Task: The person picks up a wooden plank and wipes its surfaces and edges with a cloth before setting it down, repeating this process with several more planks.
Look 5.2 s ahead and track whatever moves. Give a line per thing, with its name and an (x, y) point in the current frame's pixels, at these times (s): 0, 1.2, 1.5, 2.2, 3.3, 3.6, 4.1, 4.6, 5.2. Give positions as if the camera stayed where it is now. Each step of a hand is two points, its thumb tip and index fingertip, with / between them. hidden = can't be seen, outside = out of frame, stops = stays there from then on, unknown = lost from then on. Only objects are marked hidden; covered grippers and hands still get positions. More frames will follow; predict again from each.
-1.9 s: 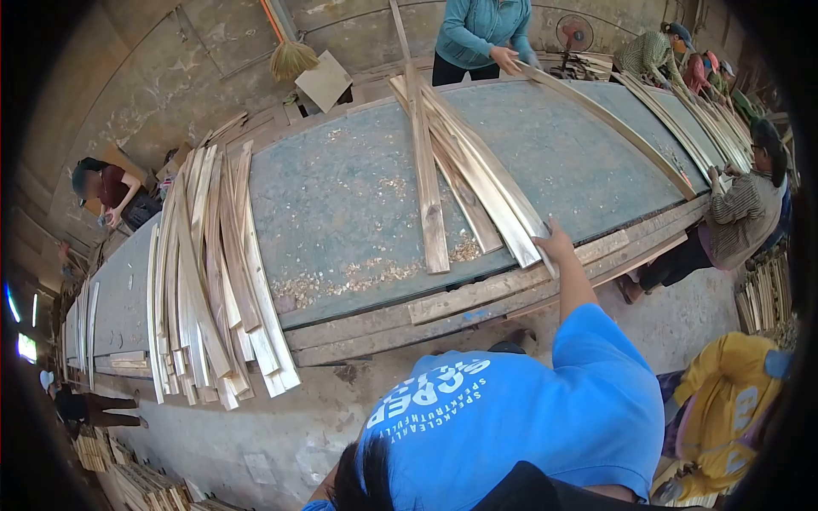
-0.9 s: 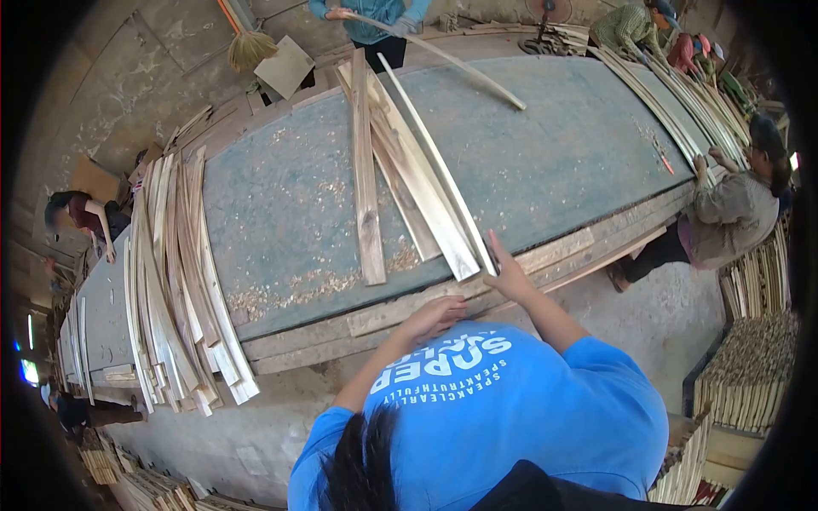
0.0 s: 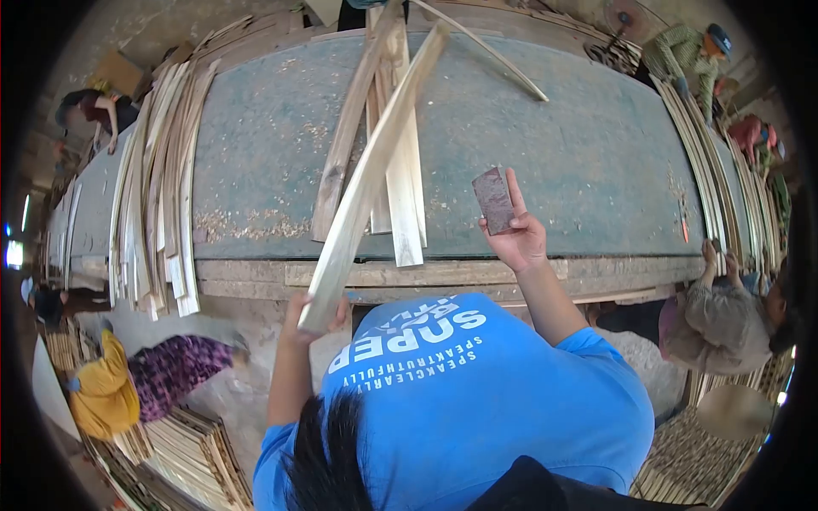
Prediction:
small sanding cloth pad: (493, 201) (431, 184) (435, 177) (419, 195) (436, 154) (427, 175) (439, 180) (455, 199) (467, 260)
pale wooden plank: (369, 172) (377, 237) (378, 237) (375, 243) (377, 241) (379, 240) (334, 215) (173, 224) (149, 213)
left hand: (320, 299)/(347, 288) (314, 421)/(295, 390) (314, 422)/(295, 391) (314, 422)/(294, 392) (317, 425)/(320, 396) (337, 408)/(349, 390) (334, 384)/(323, 376) (224, 320)/(214, 319) (159, 241)/(137, 235)
right hand: (518, 221)/(507, 169) (442, 199)/(415, 182) (443, 196)/(419, 176) (440, 206)/(415, 186) (451, 179)/(435, 146) (446, 196)/(425, 159) (452, 201)/(435, 159) (456, 222)/(458, 178) (459, 274)/(479, 242)

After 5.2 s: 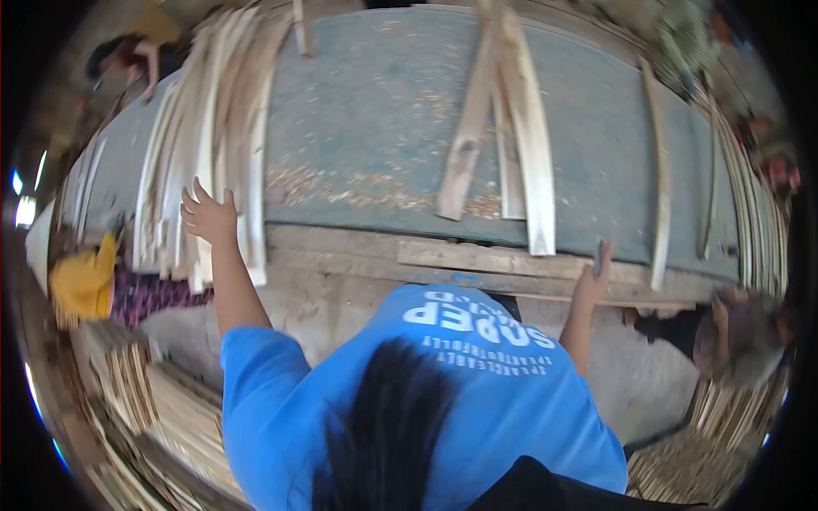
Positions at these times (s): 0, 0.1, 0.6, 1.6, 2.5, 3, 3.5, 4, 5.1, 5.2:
small sanding cloth pad: (599, 258) (599, 258) (621, 256) (619, 219) (571, 248) (566, 207) (557, 225) (550, 234) (558, 243) (576, 208)
wooden plank with chalk squiggle: (529, 128) (529, 128) (529, 128) (595, 217) (563, 232) (550, 233) stops
left hand: (232, 194)/(200, 182) (300, 176)/(277, 153) (561, 238)/(535, 186) (553, 353)/(551, 326) (519, 319)/(520, 318) (507, 314)/(511, 301) (507, 311)/(511, 300) (501, 308)/(507, 302) (515, 322)/(508, 297) (520, 329)/(510, 303)
right hand: (590, 270)/(612, 243) (589, 271)/(615, 247) (619, 275)/(641, 239) (624, 233)/(626, 200) (581, 247)/(567, 234) (577, 216)/(558, 201) (575, 222)/(556, 206) (569, 236)/(550, 226) (579, 237)/(559, 229) (579, 224)/(563, 214)

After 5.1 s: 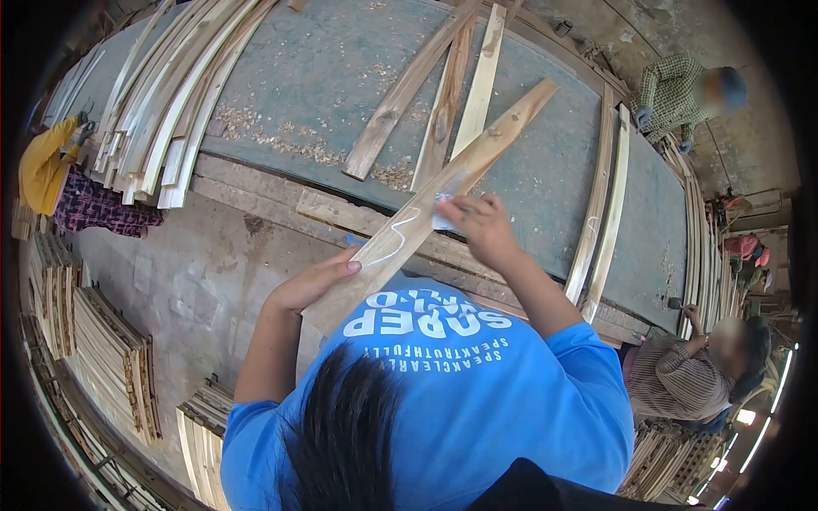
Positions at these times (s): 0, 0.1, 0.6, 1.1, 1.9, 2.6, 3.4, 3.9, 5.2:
small sanding cloth pad: (446, 212) (476, 183) (465, 169) (458, 162) (475, 167) (501, 145) (470, 194) (492, 187) (491, 193)
wooden plank with chalk squiggle: (435, 194) (435, 197) (442, 178) (422, 200) (415, 197) (432, 210) (457, 216) (472, 216) (490, 203)
left hand: (363, 265)/(374, 250) (367, 274)/(376, 256) (339, 308)/(331, 250) (316, 340)/(308, 284) (306, 330)/(298, 280) (319, 363)/(306, 316) (363, 397)/(354, 359) (397, 405)/(365, 359) (413, 393)/(384, 344)
right hand: (472, 212)/(449, 196) (478, 201)/(459, 185) (487, 181)/(472, 158) (474, 175)/(454, 153) (481, 184)/(462, 162) (510, 169)/(494, 144) (493, 194)/(469, 184) (496, 211)/(477, 200) (510, 205)/(490, 178)

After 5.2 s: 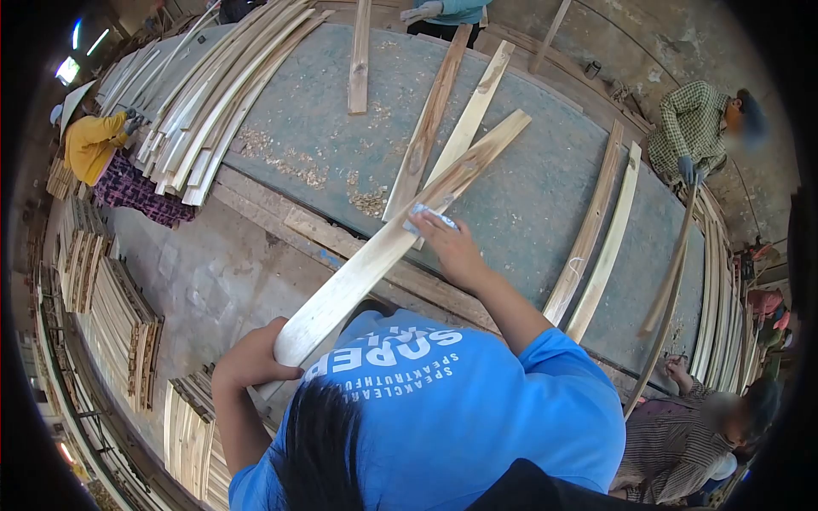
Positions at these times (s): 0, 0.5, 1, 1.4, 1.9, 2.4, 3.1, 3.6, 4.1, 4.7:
small sanding cloth pad: (427, 218) (458, 192) (442, 198) (427, 208) (443, 194) (459, 172) (440, 176) (452, 203) (393, 231) (538, 207)
wooden plank with chalk squiggle: (409, 225) (412, 233) (413, 229) (408, 230) (408, 231) (400, 223) (390, 210) (405, 233) (393, 250) (387, 192)
left hand: (301, 375)/(294, 331) (311, 379)/(301, 337) (311, 373)/(301, 331) (311, 371)/(301, 330) (320, 361)/(301, 325) (303, 350)/(291, 313) (288, 332)/(277, 295) (304, 360)/(313, 358) (324, 368)/(311, 348) (309, 349)/(313, 333)
right hand: (449, 232)/(424, 204) (467, 206)/(452, 181) (445, 218)/(428, 193) (441, 219)/(424, 197) (471, 201)/(443, 180) (475, 193)/(457, 164) (461, 196)/(441, 167) (461, 225)/(456, 188) (386, 236)/(388, 225) (534, 229)/(554, 190)

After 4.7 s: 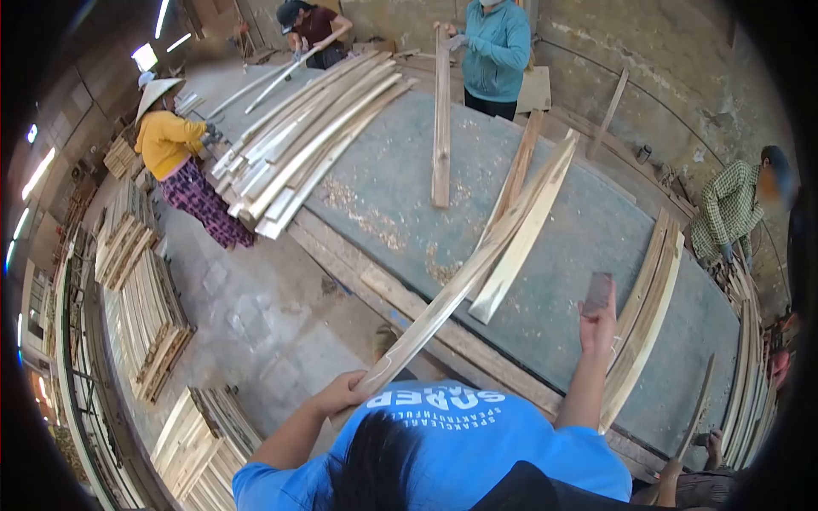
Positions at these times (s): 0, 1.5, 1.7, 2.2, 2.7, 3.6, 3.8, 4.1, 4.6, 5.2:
small sanding cloth pad: (597, 294) (488, 286) (505, 297) (576, 347) (540, 333) (378, 217) (377, 209) (371, 203) (366, 195) (352, 208)
wooden plank with chalk squiggle: (473, 268) (259, 157) stops
brown-streaked plank with knot: (514, 185) (514, 185) (514, 185) (514, 185) (514, 185) (418, 207) (411, 201) (403, 199) (398, 200) (393, 208)
left hand: (375, 396)/(379, 383) (340, 177)/(328, 154) (428, 264)/(438, 245) (479, 289)/(468, 257) (468, 298)/(457, 256) (330, 253)/(339, 209) (320, 239)/(335, 201) (311, 232)/(327, 192) (306, 232)/(322, 194) (306, 242)/(315, 201)
right hand: (592, 314)/(611, 280) (483, 292)/(522, 289) (500, 309)/(547, 294) (558, 367)/(604, 338) (524, 355)/(554, 307) (394, 238)/(369, 217) (391, 228)/(369, 207) (386, 218)/(363, 198) (376, 210)/(355, 195) (363, 221)/(341, 209)

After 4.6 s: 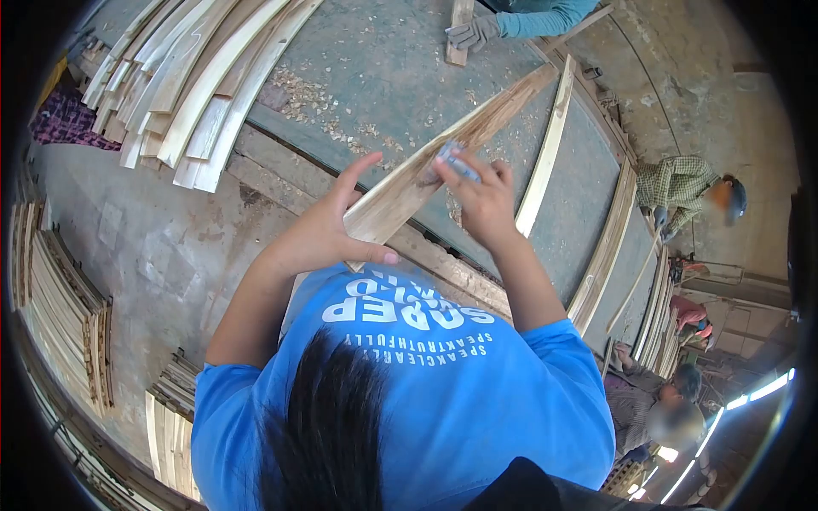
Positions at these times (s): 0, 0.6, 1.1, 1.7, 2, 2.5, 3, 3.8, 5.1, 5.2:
small sanding cloth pad: (454, 161) (428, 181) (429, 178) (466, 150) (456, 171) (499, 169) (501, 158) (335, 183) (521, 292) (532, 300)
brown-streaked plank with knot: (454, 143) (439, 154) (437, 157) (402, 172) (410, 162) (396, 166) (323, 197) (299, 230) (381, 35) (381, 35)
left hand: (396, 264)/(376, 154) (381, 270)/(355, 164) (356, 264)/(362, 191) (313, 260)/(316, 248) (329, 276)/(304, 223) (275, 283)/(290, 274) (213, 384)/(243, 361) (248, 470)/(257, 446) (427, 156)/(425, 122) (484, 225)/(490, 188)
right hand: (468, 186)/(438, 160) (445, 202)/(413, 183) (462, 190)/(427, 170) (472, 189)/(461, 145) (466, 199)/(453, 155) (497, 198)/(510, 155) (500, 178)/(515, 138) (345, 203)/(349, 162) (516, 310)/(531, 283) (525, 318)/(540, 290)

